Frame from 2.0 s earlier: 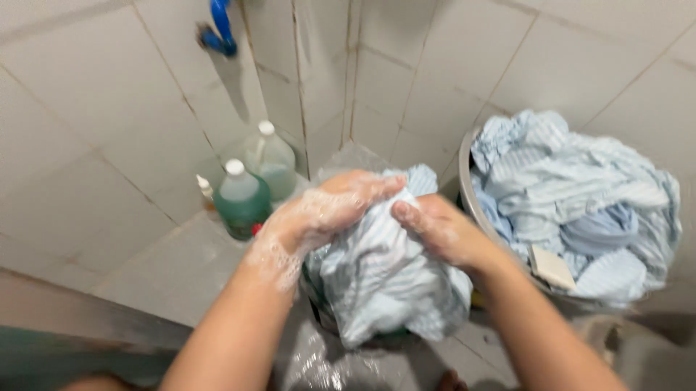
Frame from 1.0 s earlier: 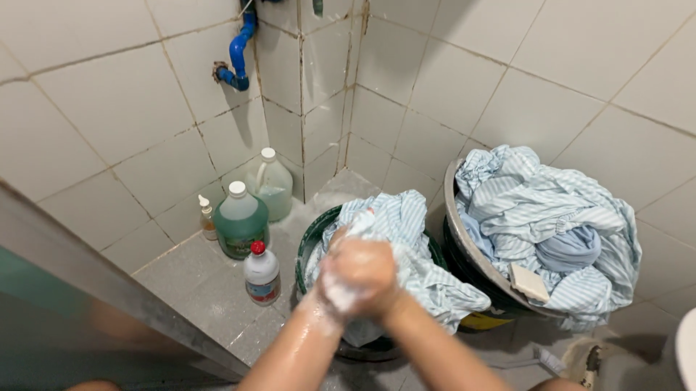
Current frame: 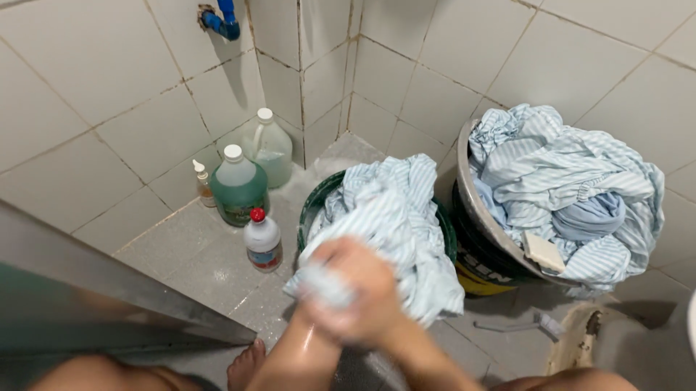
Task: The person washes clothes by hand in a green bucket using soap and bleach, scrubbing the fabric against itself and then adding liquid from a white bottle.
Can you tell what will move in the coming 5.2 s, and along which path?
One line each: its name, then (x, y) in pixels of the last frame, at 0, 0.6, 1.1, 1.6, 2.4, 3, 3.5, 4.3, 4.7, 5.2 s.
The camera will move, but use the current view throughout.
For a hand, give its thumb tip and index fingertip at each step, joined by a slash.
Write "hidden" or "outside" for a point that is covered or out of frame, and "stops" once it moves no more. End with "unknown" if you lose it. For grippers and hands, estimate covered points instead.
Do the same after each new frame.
light blue striped sheet: (383, 234) (378, 241) (414, 255) (391, 243) (386, 259) (409, 237) (382, 242) (375, 245) (387, 250) (376, 244)
left hand: (365, 215)/(390, 220) (318, 196)/(330, 198) (450, 188)/(445, 164) (375, 214)/(392, 225) (388, 260)/(387, 251) (356, 260)/(356, 259) (384, 234)/(393, 233) (322, 241)/(314, 212) (333, 231)/(345, 224) (397, 231)/(414, 238)
right hand: (336, 270)/(369, 251) (439, 188)/(438, 206) (467, 194)/(463, 165) (375, 269)/(380, 266) (437, 177)/(425, 152) (497, 177)/(492, 172) (328, 285)/(356, 277) (430, 230)/(430, 233) (479, 246)/(483, 233) (323, 321)/(353, 320)

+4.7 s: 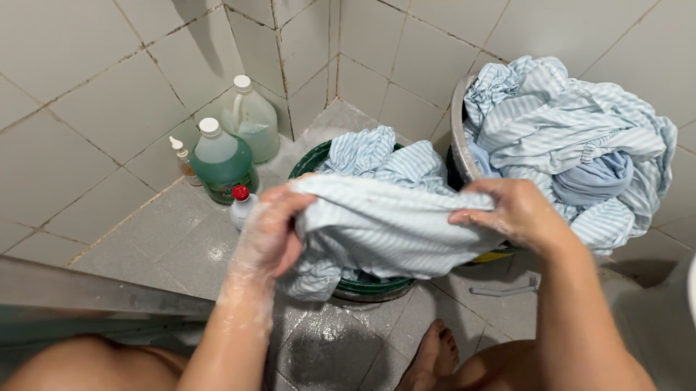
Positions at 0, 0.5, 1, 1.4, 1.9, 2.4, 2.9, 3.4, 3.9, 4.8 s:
light blue striped sheet: (375, 217) (361, 211) (367, 199) (350, 207) (367, 185) (354, 207) (346, 209) (435, 183) (389, 214) (345, 201)
left hand: (312, 199)/(327, 191) (384, 196)/(404, 203) (320, 110)/(324, 106) (370, 223)/(335, 215) (272, 112)/(285, 97) (376, 201)/(396, 200) (273, 180)/(285, 185) (424, 244)/(424, 204) (424, 264)/(398, 252) (390, 188)/(402, 185)
right hand: (475, 209)/(480, 194) (305, 293)/(337, 291) (428, 153)/(438, 142) (408, 210)/(410, 215) (470, 202)/(474, 184) (329, 241)/(347, 222) (409, 214)/(415, 189) (608, 135)/(637, 77) (493, 118)/(460, 115) (322, 253)/(332, 235)

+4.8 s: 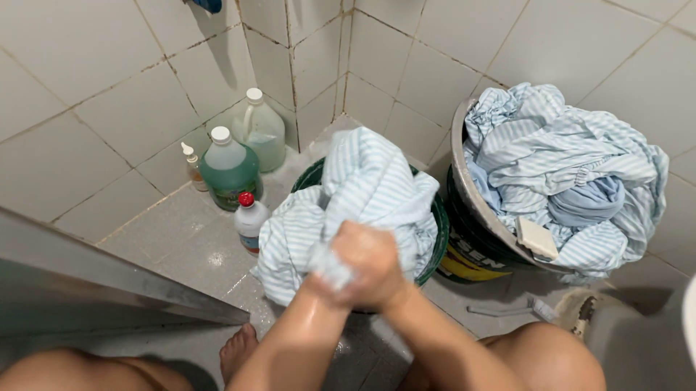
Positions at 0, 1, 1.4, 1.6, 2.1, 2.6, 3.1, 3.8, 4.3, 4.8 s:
light blue striped sheet: (348, 212) (346, 241) (358, 224) (379, 232) (377, 233) (363, 222) (388, 235) (378, 250) (538, 40) (438, 52)
left hand: (391, 202)/(403, 200) (386, 213)/(406, 219) (307, 143)/(337, 153) (364, 163)/(384, 170) (393, 207)/(407, 203) (387, 190)/(404, 187) (331, 182)/(347, 192) (388, 141)/(398, 163) (422, 43)/(422, 42) unknown
right hand: (323, 260)/(334, 243) (362, 228)/(375, 218) (440, 260)/(436, 229) (404, 242)/(412, 181) (385, 232)/(396, 207) (376, 222)/(383, 209) (449, 195)/(442, 177) (394, 193)/(401, 181) unknown

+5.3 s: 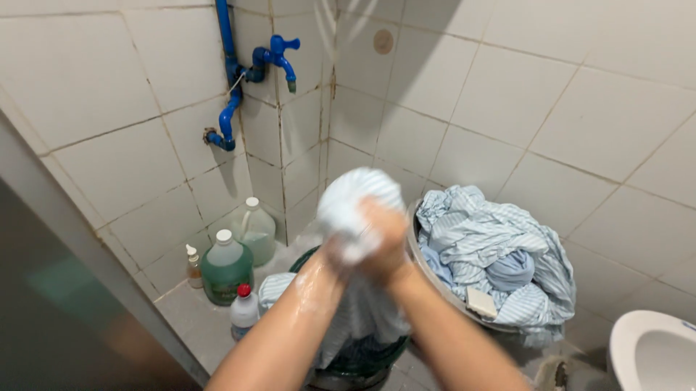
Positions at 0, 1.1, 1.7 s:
light blue striped sheet: (353, 255) (335, 283) (360, 255)
left hand: (373, 173)/(381, 177) (293, 221)/(304, 220) (356, 184)/(359, 190)
right hand: (326, 234)/(341, 207) (368, 265)/(374, 264) (404, 203)/(409, 196)

